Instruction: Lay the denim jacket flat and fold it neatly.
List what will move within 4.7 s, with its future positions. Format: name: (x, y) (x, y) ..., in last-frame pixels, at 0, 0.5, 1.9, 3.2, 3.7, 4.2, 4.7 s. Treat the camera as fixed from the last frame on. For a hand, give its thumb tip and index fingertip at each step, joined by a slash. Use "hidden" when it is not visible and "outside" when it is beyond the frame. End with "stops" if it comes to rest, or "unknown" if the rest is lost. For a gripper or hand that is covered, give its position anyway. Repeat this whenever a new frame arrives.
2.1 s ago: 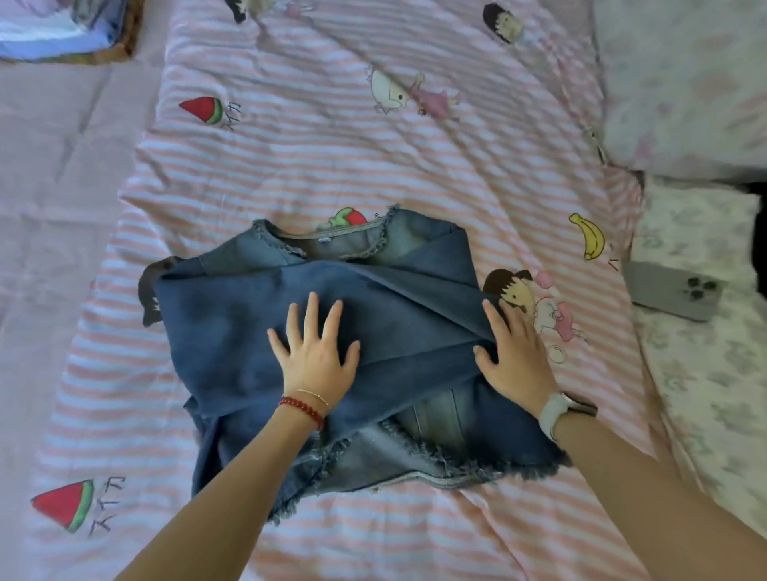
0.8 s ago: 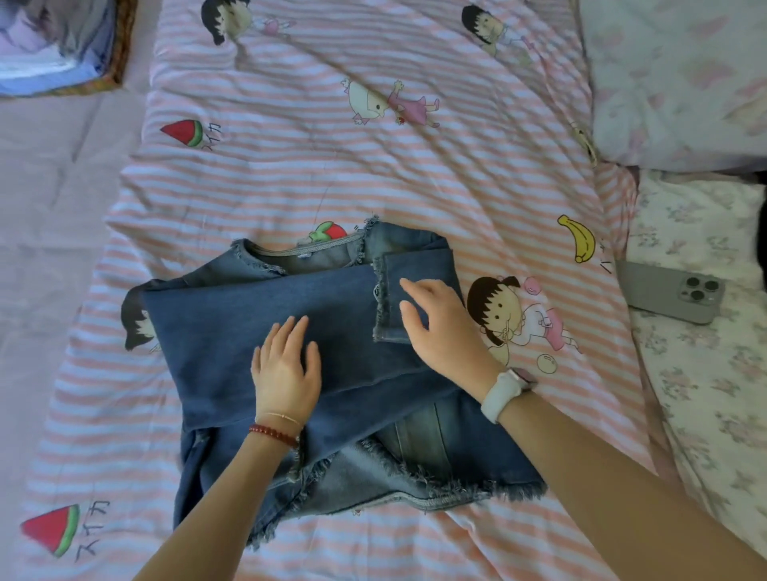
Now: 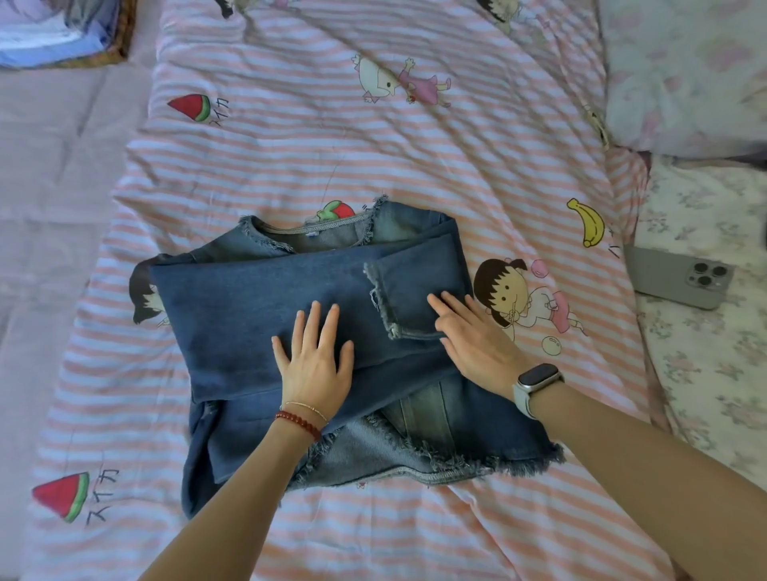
blue denim jacket: (336, 350) (336, 347) (262, 376) (261, 374) (244, 368) (259, 370) (261, 372)
left hand: (345, 338)/(331, 302) (406, 318)/(393, 278) (223, 356)/(233, 362) (205, 372)/(203, 358) (186, 383)/(173, 352) (193, 386)/(162, 359) (279, 366)/(264, 317)
right hand: (445, 334)/(442, 329) (429, 334)/(428, 295) (282, 379)/(273, 356) (229, 335)/(218, 330) (241, 315)/(232, 281) (217, 351)/(206, 315) (275, 235)/(294, 206)

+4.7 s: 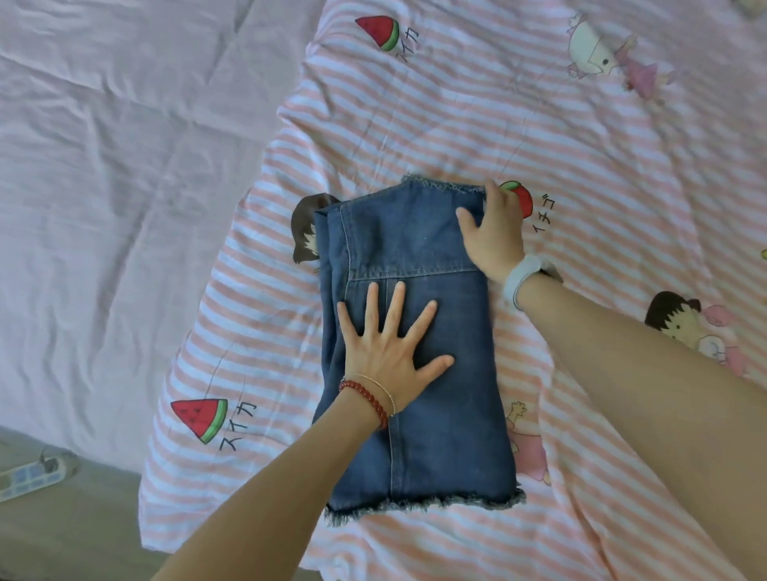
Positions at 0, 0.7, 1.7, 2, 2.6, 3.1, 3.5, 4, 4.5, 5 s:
blue denim jacket: (413, 347) (412, 358) (424, 363) (428, 417) (430, 453) (419, 429) (415, 420) (416, 439) (347, 522) outside
left hand: (450, 352)/(432, 293) (422, 343)/(408, 298) (405, 254)/(390, 218) (385, 387)/(408, 364) (417, 550)/(414, 525) (399, 483)/(403, 400) (411, 447)/(405, 388) (362, 417)/(342, 405) (258, 495)/(242, 476) outside
right hand: (459, 207)/(482, 179) (459, 244)/(457, 227) (489, 234)/(484, 217) (519, 387)/(503, 360) (500, 560)/(506, 527) (442, 432)/(432, 391) (440, 415)/(428, 378) (487, 419)/(492, 407) (433, 493)/(438, 442) outside

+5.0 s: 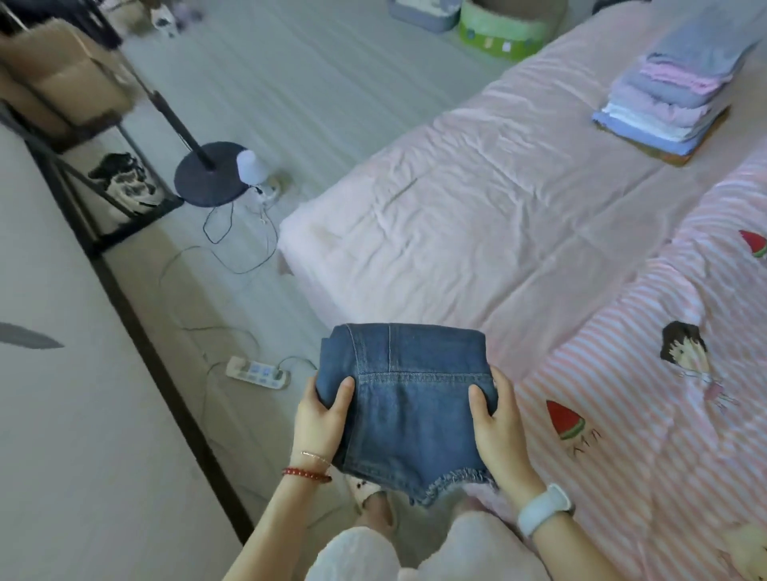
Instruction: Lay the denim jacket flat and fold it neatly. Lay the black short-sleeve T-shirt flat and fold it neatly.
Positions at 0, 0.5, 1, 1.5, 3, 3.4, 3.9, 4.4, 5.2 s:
blue denim jacket: (407, 405) (262, 223) (222, 97) (270, 6) (700, 18) (714, 5) outside (706, 17) hidden
left hand: (351, 375)/(342, 372) (205, 203)/(200, 212) (177, 70)/(173, 79) outside outside/(730, 11) outside outside (722, 22)/(755, 24) (389, 56)/(398, 74)
right hand: (471, 384)/(474, 361) (315, 203)/(319, 189) (270, 85)/(276, 76) (309, 7)/(318, 2) (700, 24)/(724, 36) (710, 12)/(742, 15) outside (721, 8)/(746, 17) (318, 54)/(322, 70)

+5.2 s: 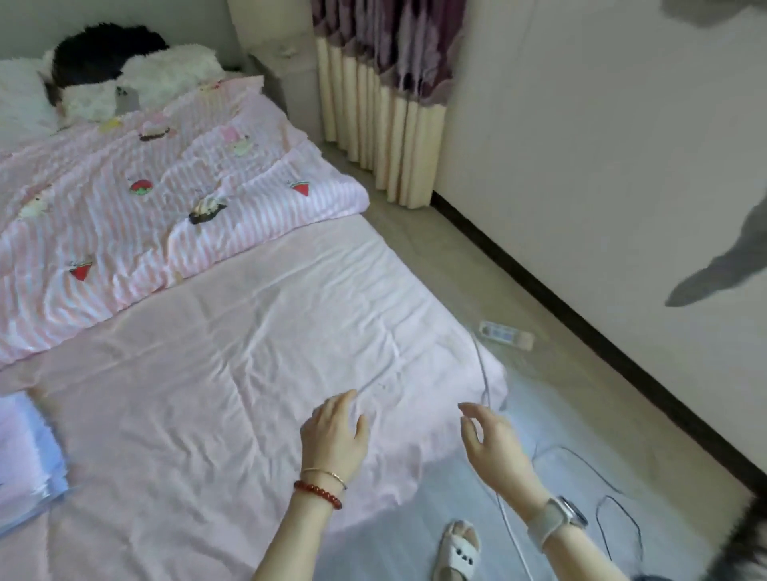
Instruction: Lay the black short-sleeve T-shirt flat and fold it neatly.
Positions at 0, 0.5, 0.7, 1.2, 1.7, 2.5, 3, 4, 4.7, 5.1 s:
black short-sleeve T-shirt: (103, 53) (103, 53) (103, 53) (103, 53) (103, 53) (103, 53) (103, 53) (95, 47) outside (160, 48)
left hand: (362, 406)/(354, 380) (546, 286)/(537, 270) (546, 228)/(538, 218) (469, 139)/(457, 134) (386, 98)/(375, 100) (259, 24)/(248, 27) (186, 17)/(174, 20) (158, 63)/(153, 73) outside outside
right hand: (464, 419)/(457, 405) (661, 321)/(648, 313) (638, 243)/(628, 240) (528, 132)/(520, 139) (425, 77)/(424, 85) (288, 16)/(286, 25) (205, 5)/(199, 10) (129, 31)/(126, 33) outside outside

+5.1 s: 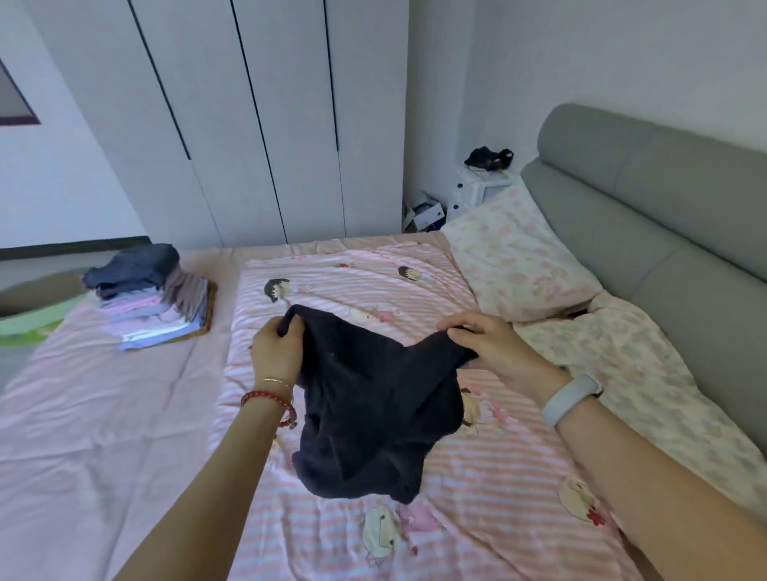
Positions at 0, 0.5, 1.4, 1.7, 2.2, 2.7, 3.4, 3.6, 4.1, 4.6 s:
black short-sleeve T-shirt: (374, 401) (405, 382) (391, 387) (387, 395) (370, 460) (341, 459) (350, 474) (347, 470) (341, 468) (354, 474)
left hand: (295, 315)/(301, 328) (381, 342)/(359, 290) (318, 298)/(323, 309) (319, 332)/(322, 345) (272, 348)/(268, 373) (273, 361)/(264, 363) (295, 415)/(286, 411) (297, 409)/(291, 410) (311, 393)/(317, 385) (353, 436)/(349, 413)
right hand: (447, 329)/(436, 328) (382, 292)/(377, 270) (434, 326)/(424, 313) (457, 347)/(469, 358) (473, 310)/(466, 303) (355, 338)/(351, 328) (336, 395)/(331, 387) (336, 396)/(336, 389) (337, 425)/(340, 414) (420, 406)/(425, 410)

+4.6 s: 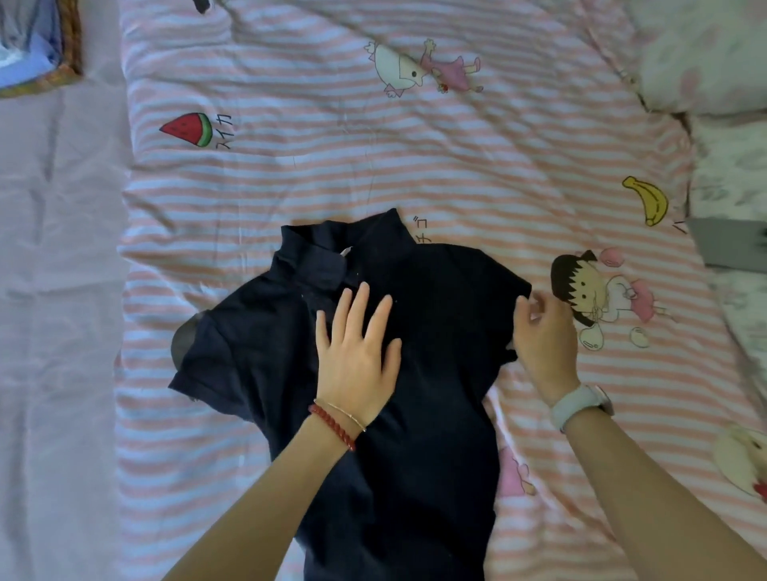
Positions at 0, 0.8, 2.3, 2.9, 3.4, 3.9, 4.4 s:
black short-sleeve T-shirt: (389, 401) (391, 415) (382, 445) (382, 450) (382, 457) (380, 454) (377, 447)
left hand: (390, 344)/(382, 301) (336, 467)/(308, 437) (235, 561)/(246, 562) outside (337, 562)/(331, 524) (439, 406)/(425, 352) (421, 384)/(415, 347)
right hand: (519, 297)/(521, 298) (515, 399)/(518, 383) (574, 548)/(566, 523) outside (449, 546)/(446, 520) (489, 311)/(496, 284) (479, 309)/(474, 293)

